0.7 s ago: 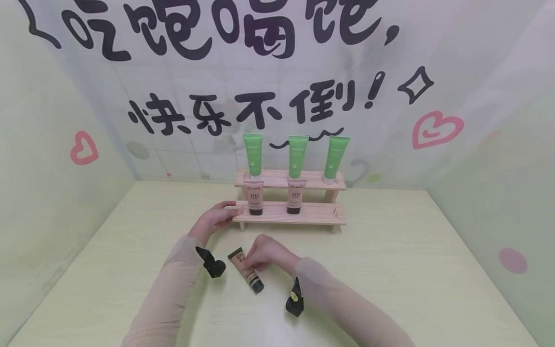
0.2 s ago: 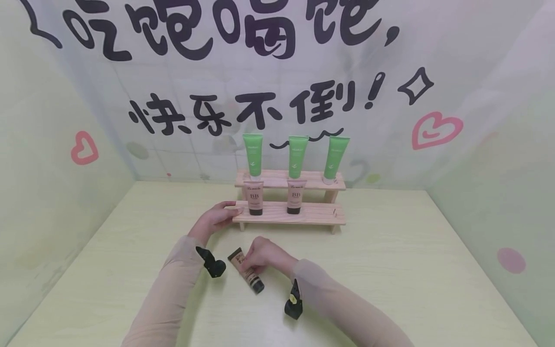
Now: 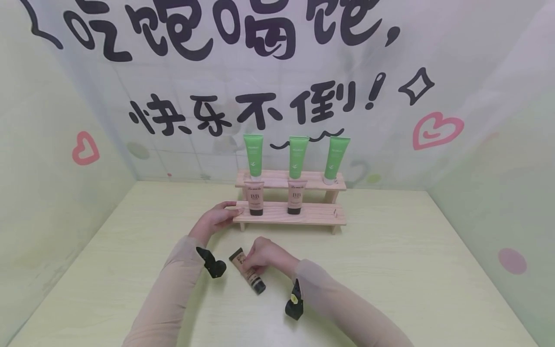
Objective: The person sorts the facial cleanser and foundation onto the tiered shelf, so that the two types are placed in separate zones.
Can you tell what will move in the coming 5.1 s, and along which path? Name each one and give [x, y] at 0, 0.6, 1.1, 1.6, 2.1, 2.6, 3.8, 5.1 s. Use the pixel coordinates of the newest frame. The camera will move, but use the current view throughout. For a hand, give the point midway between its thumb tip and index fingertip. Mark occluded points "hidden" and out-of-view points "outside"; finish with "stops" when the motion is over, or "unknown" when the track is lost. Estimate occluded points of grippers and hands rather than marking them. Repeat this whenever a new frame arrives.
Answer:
beige foundation tube with black ends: [247, 271] [257, 267] [267, 263] [280, 256] [288, 253] [298, 248] [321, 228] [330, 206]
right hand: [245, 272] [253, 266] [264, 261] [277, 254] [285, 249] [297, 242] [319, 223] [332, 203]

